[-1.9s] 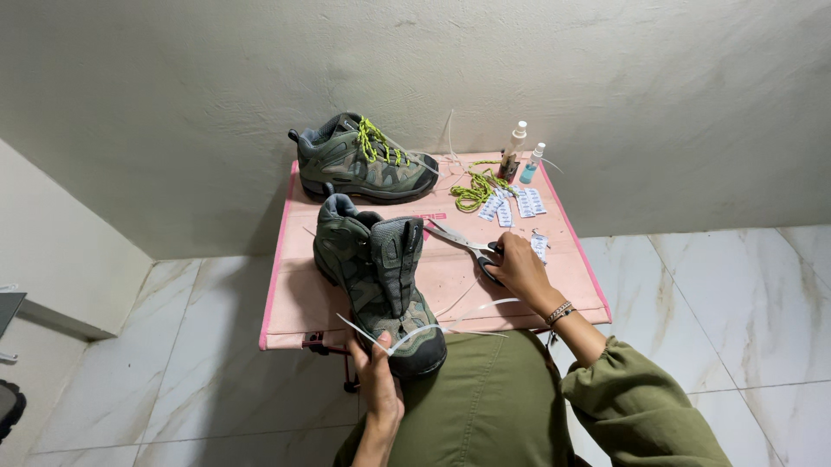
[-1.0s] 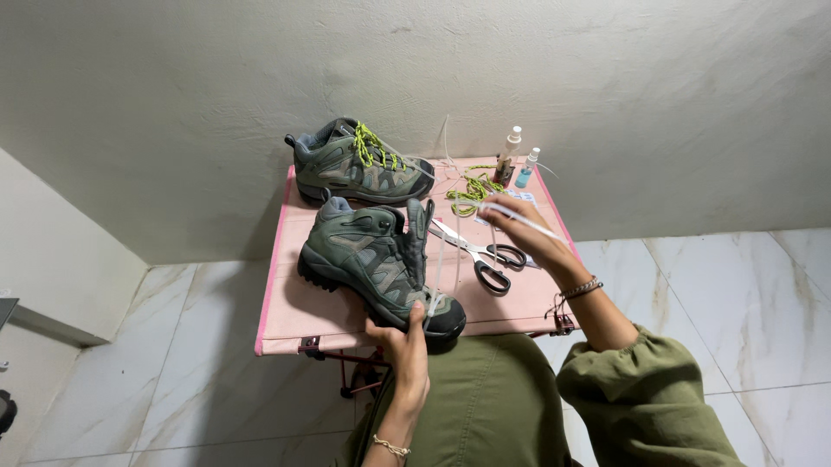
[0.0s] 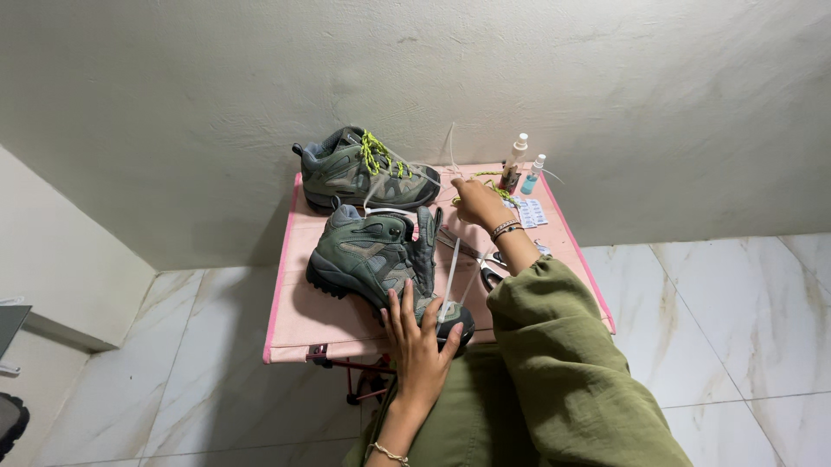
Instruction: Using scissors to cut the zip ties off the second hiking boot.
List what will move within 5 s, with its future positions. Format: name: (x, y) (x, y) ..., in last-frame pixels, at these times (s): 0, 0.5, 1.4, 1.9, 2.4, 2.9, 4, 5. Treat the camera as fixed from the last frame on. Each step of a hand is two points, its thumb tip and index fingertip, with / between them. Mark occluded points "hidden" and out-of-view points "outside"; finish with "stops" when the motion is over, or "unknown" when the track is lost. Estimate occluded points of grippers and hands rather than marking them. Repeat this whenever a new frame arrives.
black-handled scissors: (478, 257) (478, 257) (478, 257) (478, 257) (478, 257) (475, 259) (506, 296) (505, 352)
cut white zip tie: (367, 204) (362, 212) (421, 159) (433, 170) stops
looped white zip tie: (445, 304) (445, 303) (444, 307) (445, 303) (416, 281) (449, 287) (448, 306) (450, 307)
left hand: (460, 333)/(444, 308) (459, 333)/(444, 307) (458, 331)/(444, 305) (451, 330)/(445, 308) (426, 299)/(435, 286) (454, 306)/(460, 302) (447, 347)/(448, 330) (445, 338)/(441, 331)
right hand: (456, 208)/(454, 190) (404, 240)/(393, 223) (445, 182)/(453, 166) (449, 209)/(447, 206) (468, 287)/(475, 276) (486, 296)/(479, 287) (514, 325)/(511, 297) (537, 388)/(504, 368)

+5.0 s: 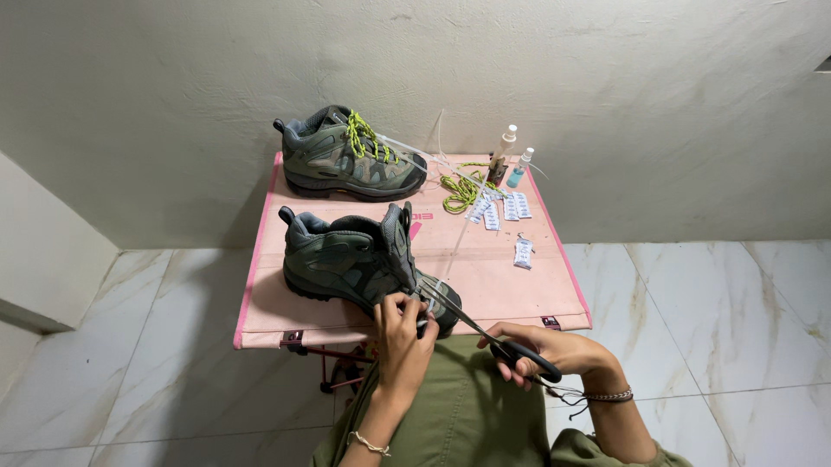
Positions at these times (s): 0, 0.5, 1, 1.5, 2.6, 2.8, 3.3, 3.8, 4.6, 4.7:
black-handled scissors: (491, 340) (500, 344) (507, 338) (507, 324) (504, 305) (504, 306) (509, 311) stops
right hand: (521, 376)/(487, 357) (536, 368)/(495, 371) (542, 333)/(508, 375) (537, 307)/(512, 360) (523, 288)/(516, 342) (510, 295)/(516, 342) (530, 298)/(523, 348) (532, 350)/(518, 332) (518, 349)/(512, 333) (516, 337)/(521, 341)

